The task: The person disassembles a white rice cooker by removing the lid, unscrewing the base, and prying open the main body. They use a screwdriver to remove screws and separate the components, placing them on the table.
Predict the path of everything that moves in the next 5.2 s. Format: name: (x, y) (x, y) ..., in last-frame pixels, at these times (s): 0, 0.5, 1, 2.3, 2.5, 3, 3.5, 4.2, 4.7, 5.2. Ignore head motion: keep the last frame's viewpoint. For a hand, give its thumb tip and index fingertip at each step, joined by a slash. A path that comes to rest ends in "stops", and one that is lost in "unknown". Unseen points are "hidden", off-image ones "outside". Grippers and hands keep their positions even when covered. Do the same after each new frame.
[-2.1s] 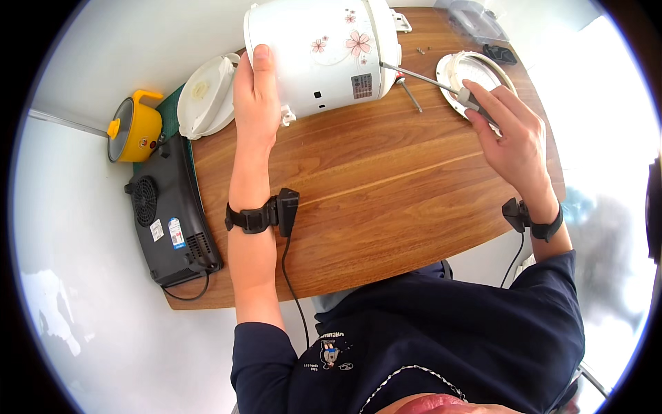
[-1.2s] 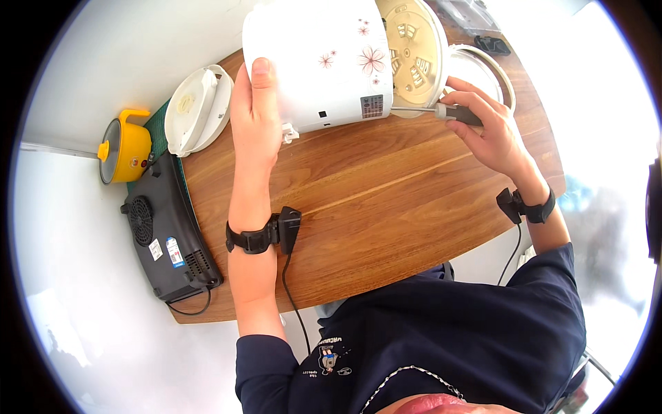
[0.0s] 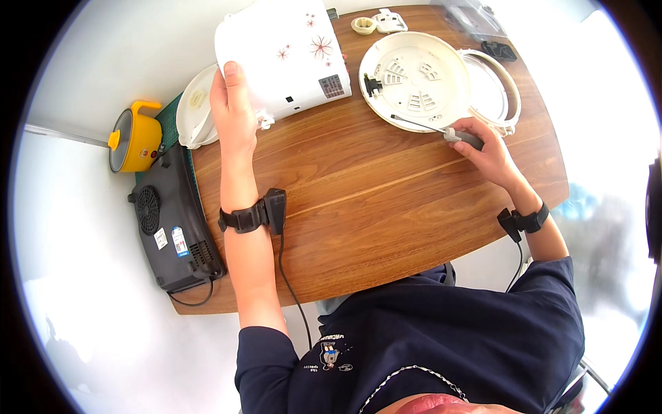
white floral rice cooker body: (282, 60) (301, 43) (302, 52) (290, 36) stops
round white vented cooker base cover: (415, 81) (415, 82) (414, 82) (412, 81) (417, 83) (308, 28) (328, 31) (316, 34) (362, 25) (362, 16)
grey-handled flathead screwdriver: (451, 135) (454, 132) (459, 124) (503, 71) (496, 59) outside outside outside outside (477, 10)
left hand: (228, 62)/(247, 57) (272, 34)/(262, 37) (332, 29)/(301, 27) (403, 147)/(408, 128) (402, 136)/(406, 124) (211, 59)/(227, 37) (210, 57)/(239, 33) (232, 54)/(236, 19) (358, 92)/(369, 75) (309, 57)/(279, 29)
right hand: (456, 146)/(454, 130) (461, 142)/(456, 127) (464, 132)/(459, 119) (506, 79)/(501, 72) (501, 66)/(497, 59) outside outside (418, 1)/outside outside outside

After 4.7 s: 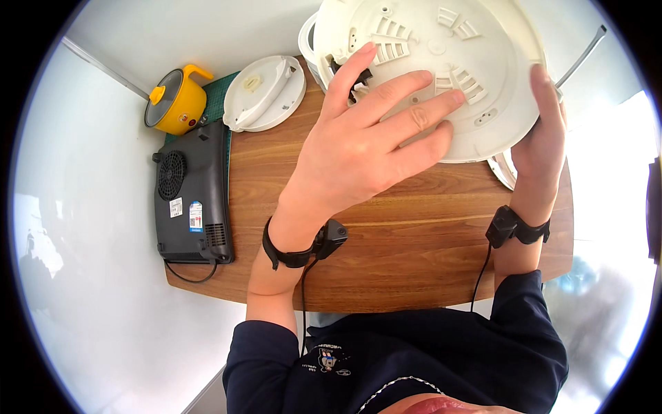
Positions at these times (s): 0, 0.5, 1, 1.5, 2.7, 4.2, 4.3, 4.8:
round white vented cooker base cover: (434, 67) (437, 58) (429, 60) (428, 54) (398, 68) (415, 54) (415, 53) (406, 53)
grey-handled flathead screwdriver: (560, 87) (544, 93) (543, 102) (541, 102) (509, 126) (521, 103) (520, 103) (512, 102)
left hand: (427, 140)/(443, 128) (388, 88)/(367, 50) (381, 80)/(350, 52) (311, 48)/(354, 43) (279, 68)/(315, 43) (300, 59)/(330, 45) (300, 59)/(328, 45) (295, 65)/(318, 48)
right hand: (540, 70)/(508, 51) (513, 69)/(504, 50) (513, 73)/(503, 50) (512, 71)/(501, 52) (472, 93)/(476, 60) (490, 75)/(485, 59) (488, 76)/(482, 60) (482, 74)/(476, 59)

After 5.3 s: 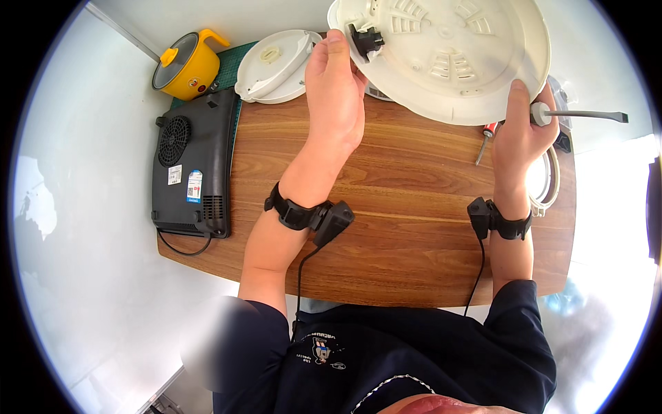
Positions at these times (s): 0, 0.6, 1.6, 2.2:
round white vented cooker base cover: (442, 43) (404, 35) (456, 69) (452, 90)
grey-handled flathead screwdriver: (541, 114) (520, 93) (467, 85) (449, 87)
left hand: (330, 34)/(358, 27) (306, 34)/(331, 19) (416, 72)/(383, 31) (420, 79)/(396, 50)
right hand: (517, 80)/(514, 63) (482, 82)/(508, 68) (467, 97)/(471, 87) (452, 89)/(466, 92)

